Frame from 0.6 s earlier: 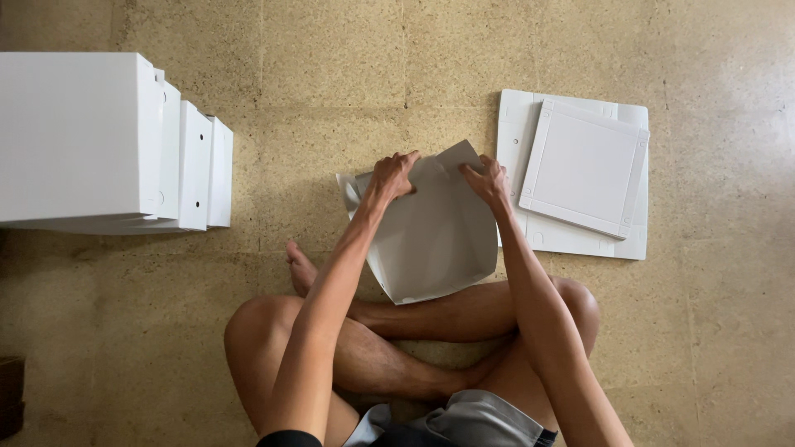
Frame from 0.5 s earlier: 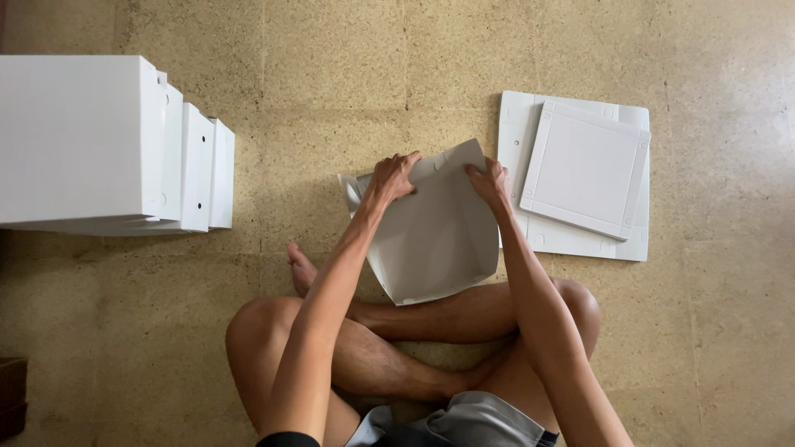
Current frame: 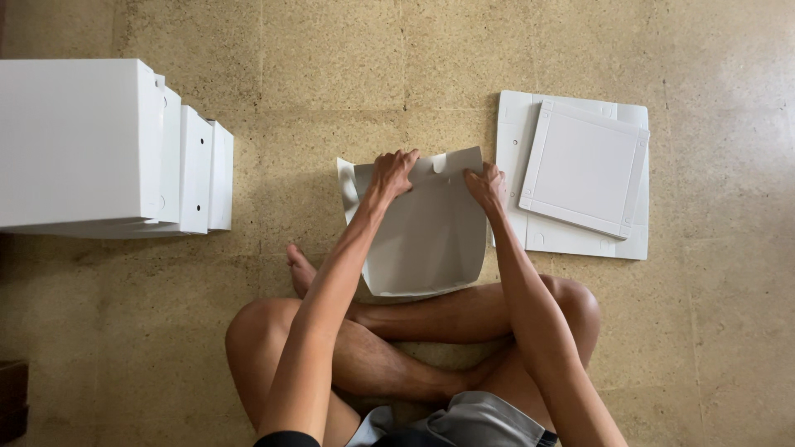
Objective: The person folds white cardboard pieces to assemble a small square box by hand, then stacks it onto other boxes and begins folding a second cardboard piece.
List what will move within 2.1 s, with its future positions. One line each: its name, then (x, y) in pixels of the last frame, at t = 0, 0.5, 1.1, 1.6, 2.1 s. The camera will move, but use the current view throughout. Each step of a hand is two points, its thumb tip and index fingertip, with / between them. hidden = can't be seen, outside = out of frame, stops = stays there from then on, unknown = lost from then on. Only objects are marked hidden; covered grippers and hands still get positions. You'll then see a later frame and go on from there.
partly folded white cardboard box: (422, 230) (421, 234) (419, 241) (419, 247) (421, 249)
left hand: (406, 184)/(414, 162) (401, 177)/(411, 159) (411, 184)/(432, 166) (415, 195)/(424, 194) (424, 195)/(429, 197)
right hand: (464, 172)/(473, 169) (463, 179)/(445, 166) (456, 193)/(441, 192) (456, 200)/(441, 196) (456, 201)/(445, 199)

